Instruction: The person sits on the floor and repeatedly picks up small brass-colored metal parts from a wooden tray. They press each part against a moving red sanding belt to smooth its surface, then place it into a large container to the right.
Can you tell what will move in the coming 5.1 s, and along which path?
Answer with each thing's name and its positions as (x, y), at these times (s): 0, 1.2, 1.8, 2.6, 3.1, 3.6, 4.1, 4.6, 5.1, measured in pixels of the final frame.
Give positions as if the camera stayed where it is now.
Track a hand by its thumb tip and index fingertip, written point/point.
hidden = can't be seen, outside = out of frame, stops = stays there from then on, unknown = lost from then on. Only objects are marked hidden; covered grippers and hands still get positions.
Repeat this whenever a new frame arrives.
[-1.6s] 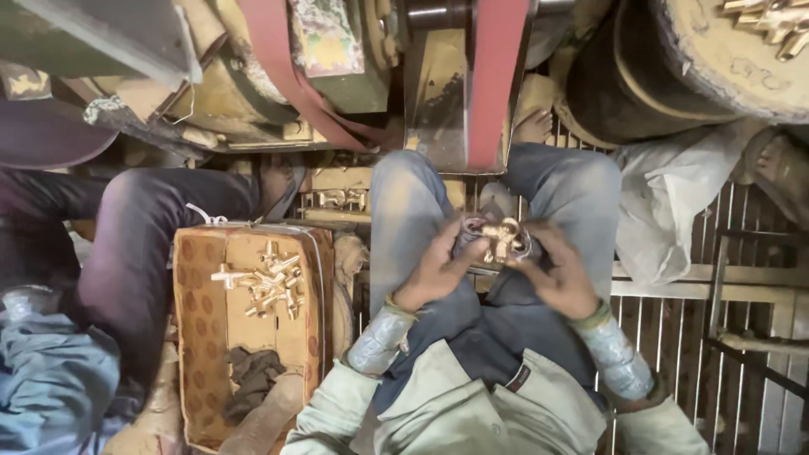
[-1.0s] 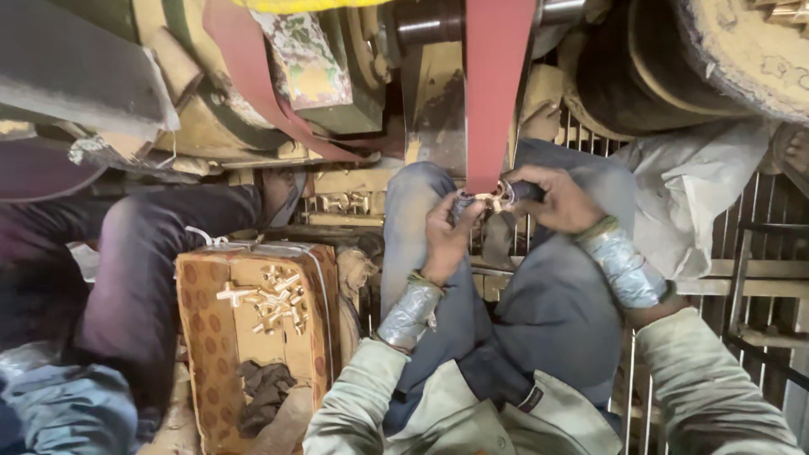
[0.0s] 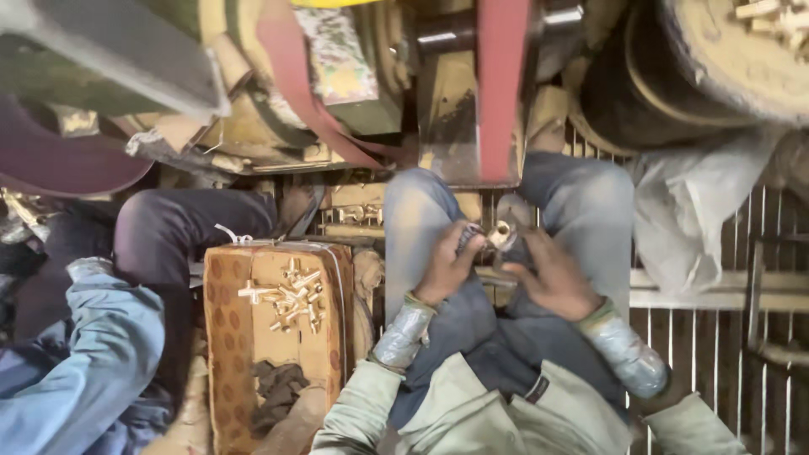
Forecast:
brass tap fitting: (501, 235) (505, 188) (610, 134) hidden hidden hidden hidden hidden hidden
brass tap fitting: hidden hidden hidden hidden hidden hidden (302, 293) (372, 292) (489, 291)
small patterned rag: (469, 238) (478, 191) (409, 196) (415, 209) (436, 204) (314, 339) (340, 329) (376, 315) (430, 294)
small patterned rag: (518, 250) (527, 180) (630, 155) (792, 108) (544, 218) (539, 225) (499, 231) (410, 272) (522, 290)
left hand: (481, 240)/(479, 233) (493, 191)/(494, 184) (410, 196)/(419, 198) (418, 213)/(420, 211) (458, 216)/(439, 198) (328, 330)/(306, 340) (329, 296)/(319, 299) (389, 307)/(384, 284) (437, 306)/(438, 282)
right hand: (516, 256)/(513, 235) (521, 167)/(516, 169) (640, 131)/(622, 142) (770, 86)/(768, 97) (538, 223)/(550, 208) (529, 237)/(546, 218) (494, 227)/(502, 227) (412, 286)/(409, 257) (524, 268)/(506, 273)

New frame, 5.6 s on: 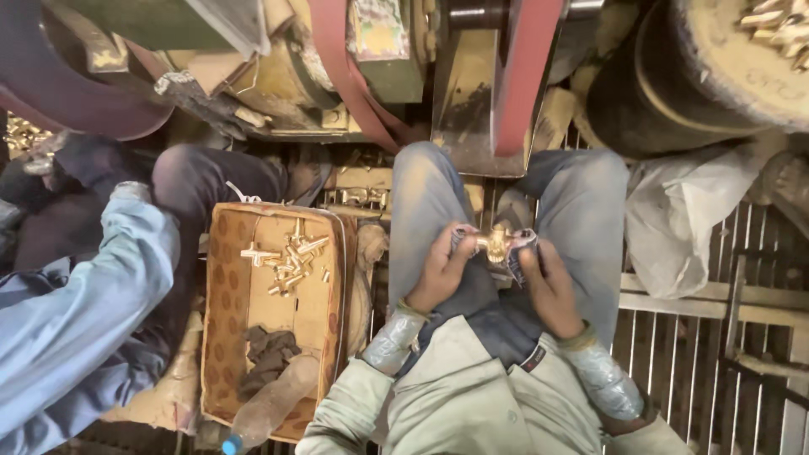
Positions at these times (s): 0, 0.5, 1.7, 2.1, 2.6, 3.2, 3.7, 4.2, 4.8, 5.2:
brass tap fitting: (497, 243) (514, 208) (511, 177) (496, 197) (492, 175) (491, 174) (490, 224) (496, 219) (499, 257) (498, 239)
small patterned rag: (463, 238) (478, 209) (504, 192) (468, 195) (461, 169) (457, 199) (453, 231) (453, 223) (472, 231) (471, 223)
small patterned rag: (522, 250) (539, 216) (532, 178) (518, 212) (507, 192) (512, 218) (518, 243) (520, 242) (531, 260) (532, 251)
left hand: (472, 242)/(475, 236) (490, 213)/(489, 199) (498, 177)/(510, 173) (469, 193)/(478, 193) (472, 168)/(474, 172) (487, 173)/(476, 162) (469, 239)/(467, 216) (468, 234)/(468, 210) (465, 243)/(477, 227) (483, 229)/(484, 217)
right hand: (525, 255)/(516, 249) (537, 218)/(535, 199) (520, 178)/(534, 171) (515, 211)/(523, 199) (511, 181)/(510, 176) (501, 193)/(488, 182) (513, 252)/(514, 230) (511, 261)/(517, 229) (514, 276)/(514, 243) (530, 264)/(527, 243)

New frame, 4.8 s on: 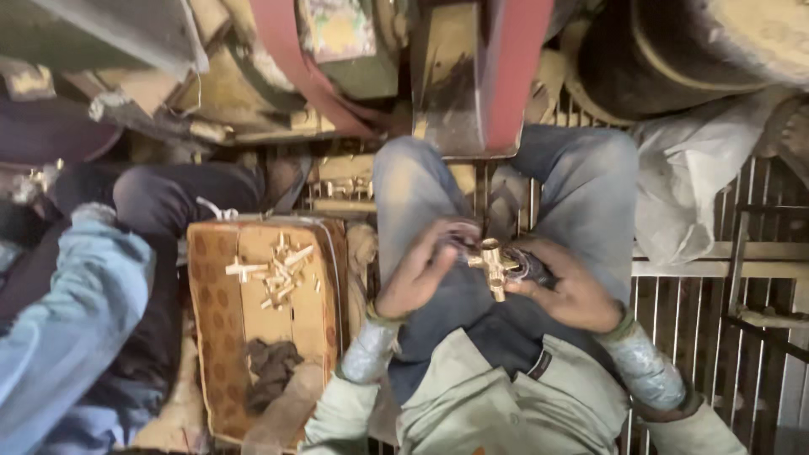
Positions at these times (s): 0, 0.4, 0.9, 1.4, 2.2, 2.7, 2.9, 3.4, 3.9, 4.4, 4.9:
brass tap fitting: (493, 265) (491, 240) (497, 249) (457, 229) (475, 242) (478, 247) (481, 245) (474, 228) (478, 189) (483, 159) (479, 155)
small patterned rag: (463, 240) (462, 225) (484, 215) (423, 250) (436, 237) (445, 242) (444, 242) (440, 222) (447, 182) (454, 154) (453, 154)
small patterned rag: (527, 267) (528, 251) (521, 234) (480, 246) (509, 250) (508, 255) (514, 252) (503, 236) (507, 191) (504, 174) (495, 175)
left hand: (456, 254)/(468, 234) (475, 233)/(476, 218) (490, 225)/(493, 218) (430, 248)/(435, 234) (446, 231)/(454, 242) (451, 233)/(461, 240) (444, 236)/(458, 234) (447, 218)/(458, 219) (450, 179)/(463, 179) (463, 147)/(467, 154) (466, 152)/(465, 155)
right hand: (509, 284)/(509, 249) (526, 265)/(522, 242) (516, 242)/(516, 229) (484, 244)/(479, 235) (500, 254)/(507, 234) (499, 265)/(517, 229) (502, 262)/(511, 236) (494, 248)/(504, 222) (497, 210)/(504, 197) (504, 169)/(501, 159) (501, 163)/(493, 155)

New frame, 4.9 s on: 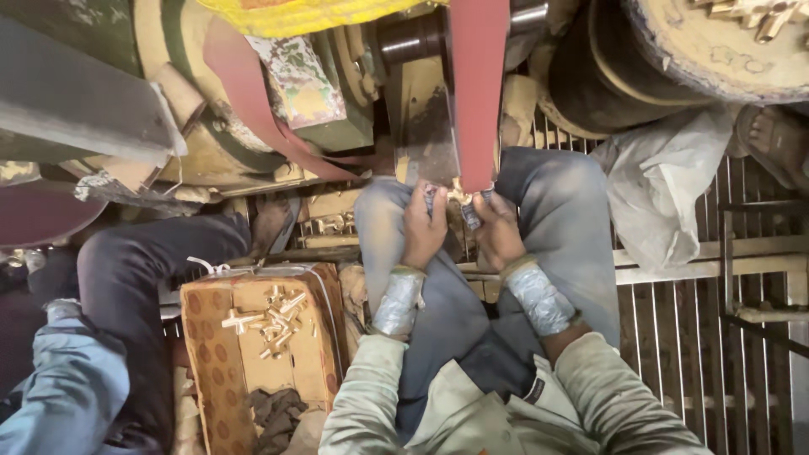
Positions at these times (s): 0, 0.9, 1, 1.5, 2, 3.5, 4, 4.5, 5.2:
brass tap fitting: (456, 193) (469, 313) (473, 297) (493, 228) (485, 195) (465, 198) (455, 199) (461, 240) (456, 199)
small patterned rag: (430, 195) (447, 291) (445, 281) (469, 239) (464, 205) (436, 201) (437, 214) (435, 241) (434, 195)
small patterned rag: (474, 211) (497, 303) (504, 285) (519, 219) (506, 173) (498, 207) (473, 216) (498, 244) (488, 197)
left hand: (443, 193)/(442, 194) (451, 303)/(457, 284) (450, 288)/(457, 271) (471, 251)/(473, 226) (465, 196)/(471, 187) (448, 204)/(452, 192) (451, 211)/(437, 193) (442, 250)/(446, 226) (438, 189)/(448, 194)
right hand: (479, 199)/(470, 191) (486, 323)/(483, 295) (498, 309)/(495, 279) (518, 230)/(507, 213) (496, 184)/(493, 176) (494, 205)/(486, 201) (482, 198)/(470, 190) (496, 253)/(493, 235) (484, 196)/(477, 189)

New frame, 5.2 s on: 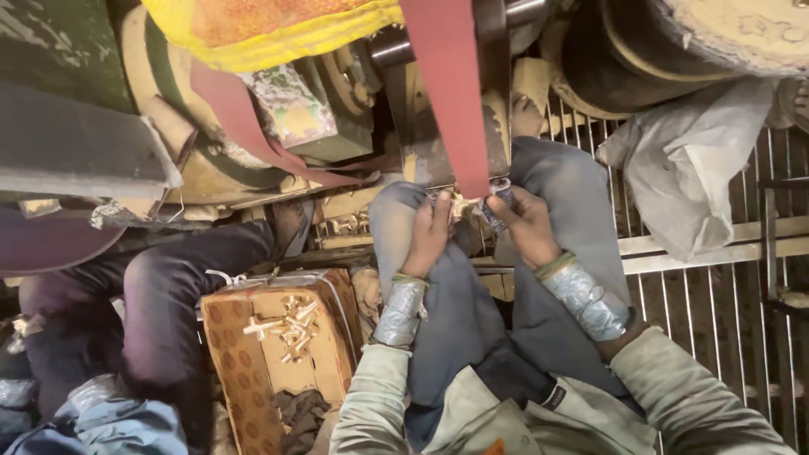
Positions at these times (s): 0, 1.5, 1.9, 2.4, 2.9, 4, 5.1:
brass tap fitting: (464, 205) (499, 215) (493, 203) (494, 226) (496, 210) (478, 241) (468, 212)
small patterned rag: (441, 201) (467, 224) (468, 211) (466, 225) (469, 217) (449, 235) (440, 264)
small patterned rag: (497, 202) (532, 210) (524, 188) (522, 221) (531, 206) (512, 248) (513, 247)
left hand: (445, 196)/(456, 199) (480, 235)/(478, 211) (479, 211)/(483, 203) (471, 227)/(480, 220) (474, 223)/(481, 213) (448, 240)/(461, 226) (468, 228)/(452, 219)
right hand: (493, 202)/(486, 194) (520, 231)/(515, 200) (517, 200)/(510, 192) (524, 233)/(517, 214) (530, 208)/(519, 198) (506, 268)/(513, 246) (486, 210)/(472, 207)

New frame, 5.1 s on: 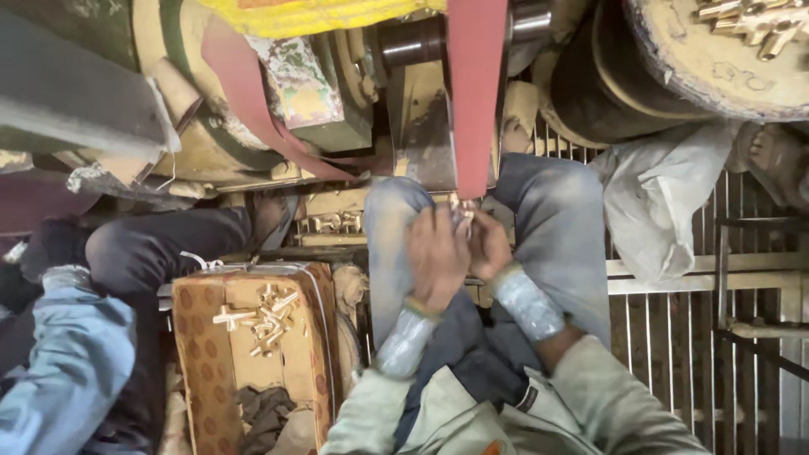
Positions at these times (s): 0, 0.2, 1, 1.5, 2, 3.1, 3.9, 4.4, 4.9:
brass tap fitting: (461, 207) (463, 243) (466, 288) (497, 216) (484, 199) (473, 202) (469, 231) (464, 218) (466, 201)
small patterned rag: (432, 252) (431, 257) (427, 273) (458, 222) (466, 206) (439, 201) (439, 245) (427, 223) (432, 193)
small patterned rag: (503, 244) (503, 245) (506, 277) (526, 210) (510, 202) (499, 210) (490, 235) (494, 212) (492, 209)
left hand: (463, 220)/(447, 210) (447, 260)/(441, 239) (443, 272)/(448, 267) (464, 228)/(468, 214) (453, 187)/(472, 189) (438, 189)/(452, 192) (456, 250)/(446, 228) (436, 221)/(437, 208) (442, 184)/(441, 200)
right hand: (478, 208)/(464, 204) (517, 243)/(495, 240) (495, 302)/(497, 265) (513, 231)/(507, 201) (495, 207)/(504, 188) (492, 212)/(489, 202) (478, 263)/(475, 235) (485, 226)/(482, 210) (487, 204)/(475, 196)

